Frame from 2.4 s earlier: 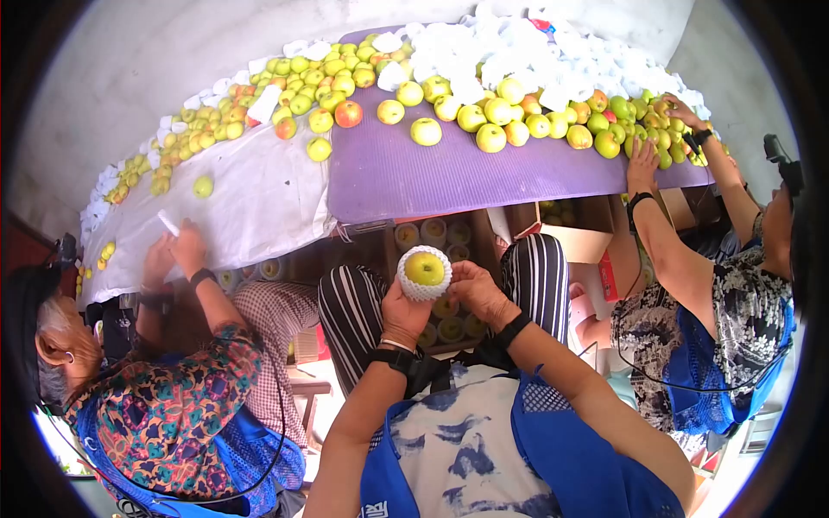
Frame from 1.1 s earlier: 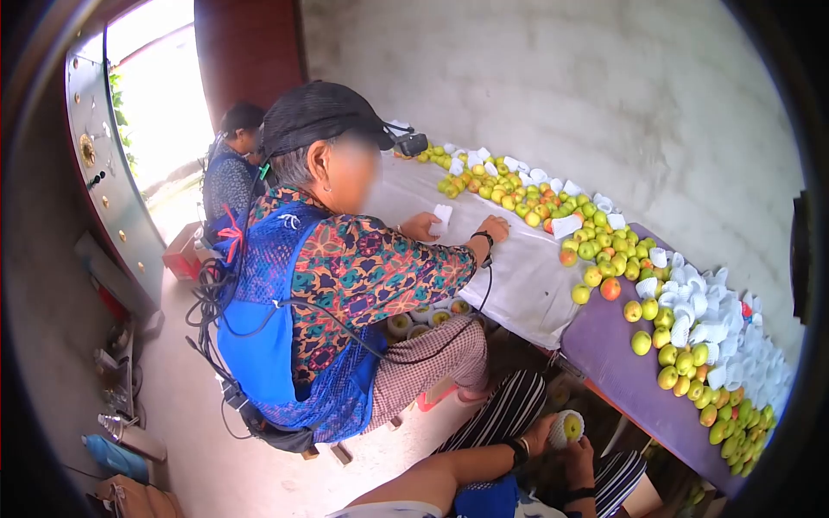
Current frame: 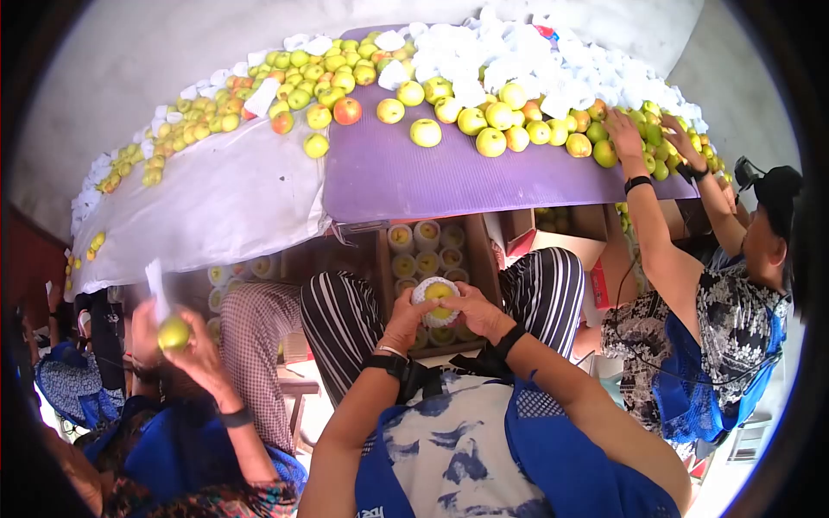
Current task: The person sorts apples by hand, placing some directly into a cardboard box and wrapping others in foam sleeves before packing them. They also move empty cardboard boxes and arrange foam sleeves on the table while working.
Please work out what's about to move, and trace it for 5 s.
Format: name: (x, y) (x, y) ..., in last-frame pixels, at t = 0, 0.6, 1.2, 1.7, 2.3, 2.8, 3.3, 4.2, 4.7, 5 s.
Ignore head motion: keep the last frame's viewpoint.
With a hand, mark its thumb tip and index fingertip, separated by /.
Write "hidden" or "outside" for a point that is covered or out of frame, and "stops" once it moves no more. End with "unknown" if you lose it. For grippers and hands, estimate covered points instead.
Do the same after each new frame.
apple in white foam sleeve: (437, 299) (448, 255) hidden hidden hidden hidden hidden hidden hidden hidden
cardboard box of unwrapped apples: (557, 233) (557, 233) (557, 233) (557, 233) (557, 233) (557, 233) (548, 244) (546, 253) stops
left hand: (432, 296)/(431, 290) (410, 270)/(412, 272) (422, 274)/(426, 272) (427, 278)/(429, 274) (404, 273)/(413, 277) (401, 289)/(410, 295) (413, 289)/(418, 292) (427, 286)/(432, 290) (450, 234)/(454, 237) (412, 265)/(416, 266)
right hand: (442, 299)/(439, 289) (449, 265)/(445, 257) (442, 238)/(445, 233) (445, 232)/(449, 229) (458, 272)/(449, 274) (549, 251)/(553, 251) (519, 228)/(525, 228) (522, 293)/(525, 292) (522, 311)/(521, 307) (527, 316)/(527, 311)

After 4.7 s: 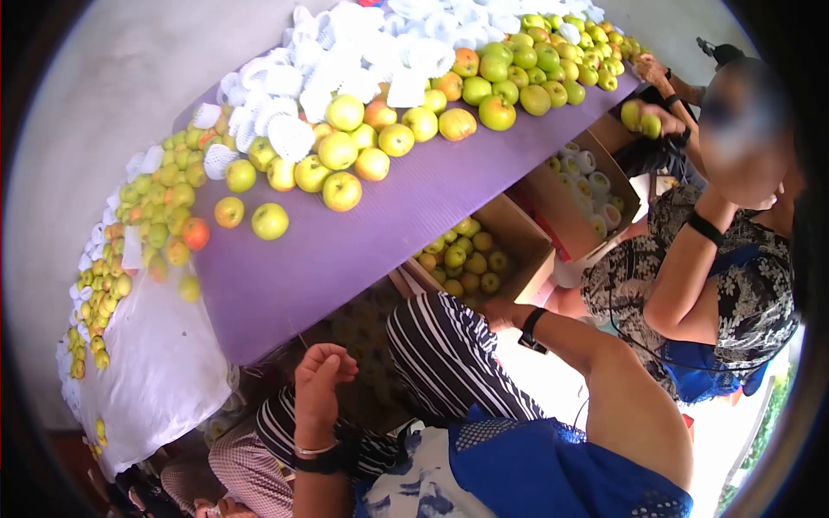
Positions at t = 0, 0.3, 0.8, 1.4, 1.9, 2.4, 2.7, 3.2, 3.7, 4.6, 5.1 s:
cardboard box of unwrapped apples: (477, 259) (473, 257) (474, 263) (475, 262) (475, 269) (482, 283) (481, 280) (488, 288) (487, 289) (485, 301) (484, 283)
left hand: (333, 355)/(341, 353) (312, 411)/(319, 403) (278, 471)/(286, 455) (301, 408)/(313, 398) (365, 442)/(375, 438) (370, 460)/(381, 455) (370, 458)/(380, 455) (376, 457)/(385, 454) (385, 468)/(394, 464) (377, 468)/(389, 465) (358, 459)/(369, 456)
right hand: (477, 332)/(476, 324) (485, 331)/(484, 323) (489, 336)/(494, 332) (508, 334)/(504, 334) (505, 342)/(499, 323) (499, 353)/(493, 339) (505, 352)/(496, 336) (512, 361)/(506, 346) (520, 358)/(514, 346) (507, 362)/(502, 351) (485, 336)/(491, 316)

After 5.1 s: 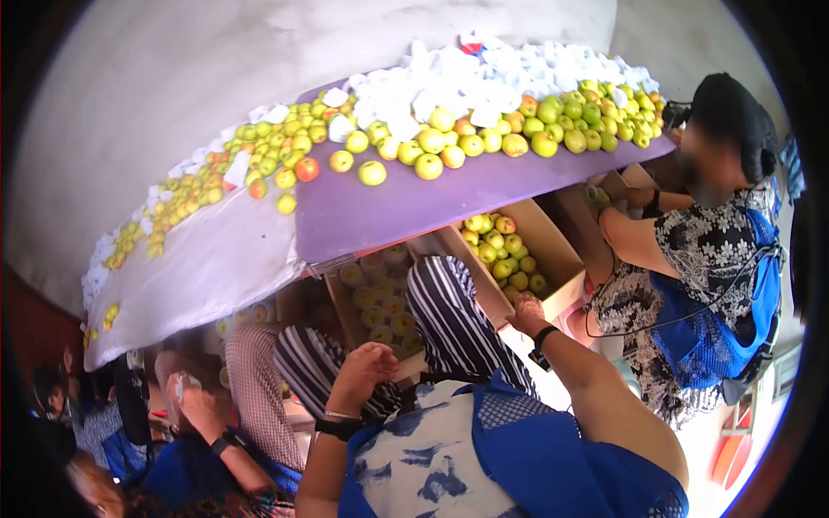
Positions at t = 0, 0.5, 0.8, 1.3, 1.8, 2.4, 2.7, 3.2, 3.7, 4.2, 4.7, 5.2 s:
yellow-green apple: hidden hidden hidden hidden hidden hidden (418, 238) (282, 252) (268, 196) stops
yellow-green apple: hidden hidden hidden hidden hidden (506, 273) (422, 264) (281, 271) (258, 244) (248, 205) stops
left hand: (377, 349)/(387, 352) (375, 346)/(383, 348) (379, 345)/(387, 349) (382, 347)/(389, 349) (382, 351)/(390, 354) (373, 286)/(387, 289) (360, 254)/(393, 246) (257, 264)/(277, 246) (260, 234)/(257, 239) (303, 235)/(319, 231) (467, 286)/(468, 267) (467, 288)/(468, 276)
right hand: (507, 314)/(515, 300) (505, 322)/(507, 320) (499, 347)/(500, 346) (507, 315)/(511, 313) (490, 296)/(488, 263) (502, 282)/(503, 272) (427, 285)/(409, 240) (356, 273)/(350, 246) (485, 264)/(485, 261) (506, 303)/(511, 294) (481, 258)/(492, 250) (478, 258)/(489, 247)

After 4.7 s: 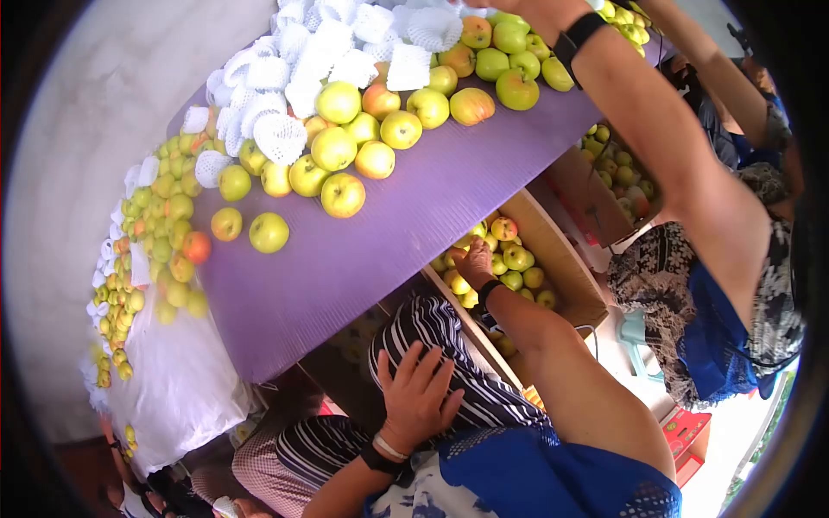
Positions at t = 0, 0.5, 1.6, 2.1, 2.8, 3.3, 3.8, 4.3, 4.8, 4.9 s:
red-blushed yellow apple: hidden hidden hidden hidden (269, 397) (191, 375) (174, 319) stops
yellow apple: hidden hidden hidden hidden (294, 451) (208, 397) (196, 362) (184, 343) stops
left hand: (455, 390)/(449, 363) (455, 389)/(452, 366) (455, 389)/(452, 368) (452, 395)/(451, 371) (257, 428)/(277, 401) (189, 401)/(186, 381) (178, 370)/(181, 355) (189, 355)/(191, 345) (252, 340)/(230, 331) (255, 340)/(230, 331)
right hand: (456, 257)/(468, 240) (450, 241)/(460, 220) (498, 271)/(491, 250) (496, 301)/(489, 267) (318, 467)/(262, 447) (346, 464)/(302, 431) (496, 373)/(485, 350) (514, 327)/(515, 313) (513, 275)/(519, 256) (509, 270)/(518, 251)

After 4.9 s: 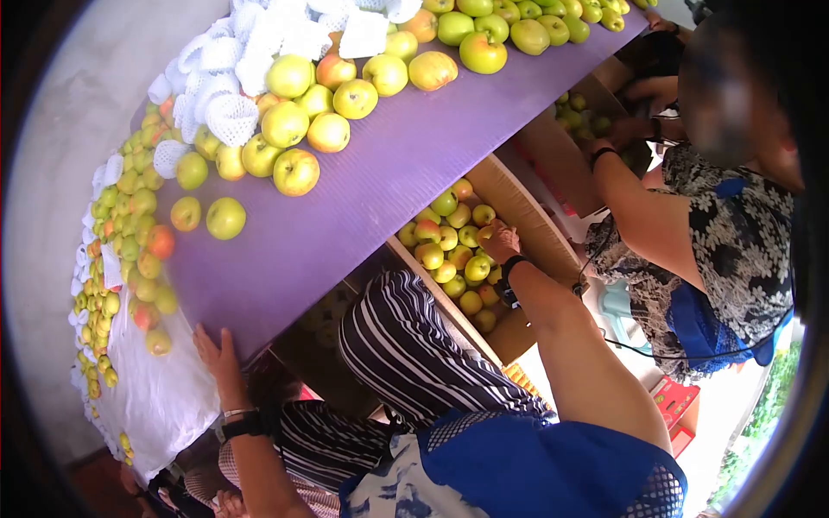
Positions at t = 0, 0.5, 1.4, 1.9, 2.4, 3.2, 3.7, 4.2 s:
yellow-green apple: hidden hidden hidden (320, 393) (213, 418) (155, 350) (144, 337) (144, 337)
yellow-green apple: hidden hidden (480, 281) (337, 465) (243, 450) (167, 373) (135, 352) (135, 352)
left hand: (223, 331)/(198, 324) (223, 330)/(198, 325) (227, 328)/(198, 325) (266, 416)/(307, 384) (205, 450)/(205, 426) (153, 392)/(155, 373) (151, 391)/(152, 376) (383, 376)/(364, 345)
right hand: (483, 242)/(492, 222) (475, 263)/(474, 246) (485, 300)/(494, 275) (370, 485)/(303, 457) (279, 475)/(231, 450) (283, 404)/(270, 389) (276, 403)/(264, 386) (484, 260)/(485, 255)

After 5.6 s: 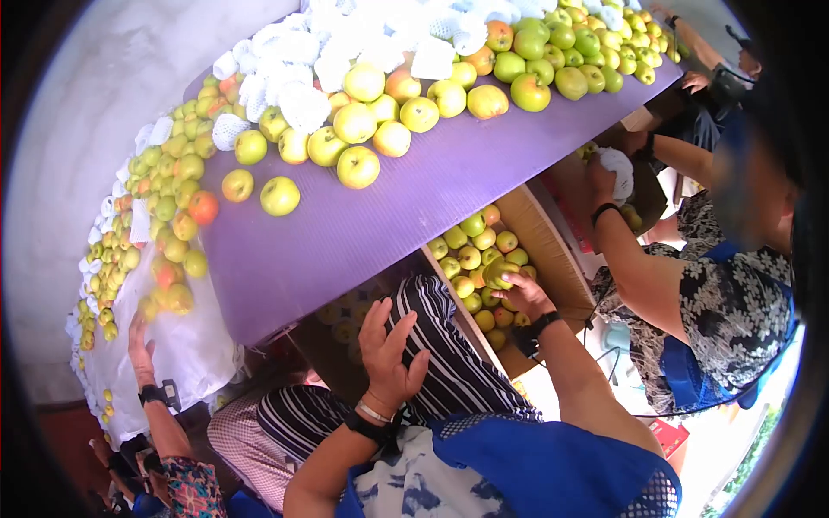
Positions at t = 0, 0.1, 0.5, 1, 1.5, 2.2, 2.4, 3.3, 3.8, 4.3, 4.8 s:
red-blushed green apple: (494, 276) (493, 278) (333, 355) (186, 368) (160, 353) (156, 321) stops
yellow-green apple: (506, 275) (514, 279) (372, 388) (213, 374) (175, 343) (183, 328) stops
green apple with dark blemish: hidden hidden hidden hidden hidden hidden hidden hidden hidden (496, 243) (444, 325)
left hand: (428, 350)/(412, 317) (425, 349)/(409, 317) (307, 370)/(349, 341) (182, 386)/(185, 360) (157, 363)/(160, 345) (208, 318)/(214, 294) (408, 344)/(409, 328) (442, 342)/(444, 336) (445, 344)/(448, 337) (449, 349)/(445, 337) (466, 348)/(419, 295)
right hand: (504, 276)/(494, 265) (523, 287)/(499, 268) (380, 434)/(326, 399) (324, 412)/(298, 382) (320, 375)/(311, 360) (482, 270)/(479, 267) (484, 263)/(490, 252) (467, 217)/(477, 214) (466, 222)/(472, 218) (512, 245)/(491, 235) (469, 339)/(446, 284)

